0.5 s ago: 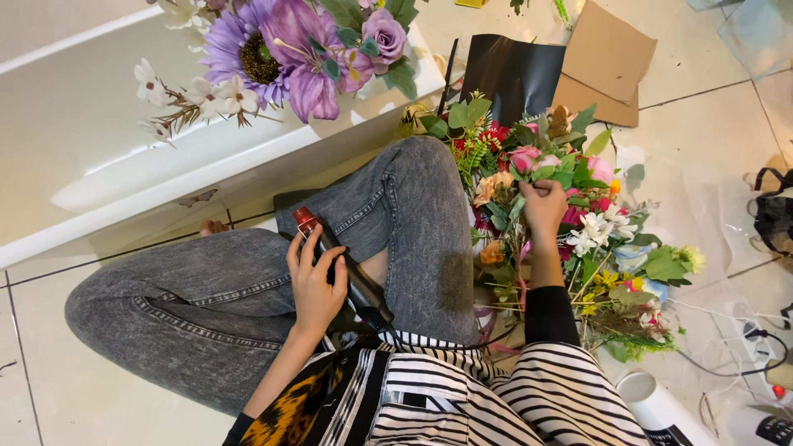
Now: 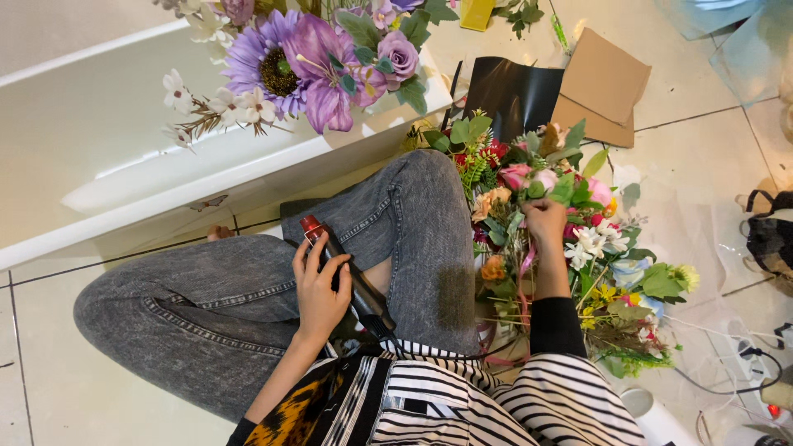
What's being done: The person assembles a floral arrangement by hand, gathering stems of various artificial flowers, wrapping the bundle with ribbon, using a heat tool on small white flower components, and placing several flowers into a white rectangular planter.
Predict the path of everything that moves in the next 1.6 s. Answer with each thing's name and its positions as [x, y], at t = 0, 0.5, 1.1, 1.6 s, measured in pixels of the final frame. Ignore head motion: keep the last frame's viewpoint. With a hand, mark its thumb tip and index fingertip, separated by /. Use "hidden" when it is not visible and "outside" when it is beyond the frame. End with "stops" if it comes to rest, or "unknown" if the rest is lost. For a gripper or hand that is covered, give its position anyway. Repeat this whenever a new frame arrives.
pale pink bud stem with green leaves: [553, 187] [570, 188] stops
small orange flower stem: [493, 269] [493, 269] [493, 269] [495, 290]
right hand: [518, 208]/[524, 206] [536, 206]/[546, 202] [608, 280]/[617, 275] [521, 319]/[521, 307]

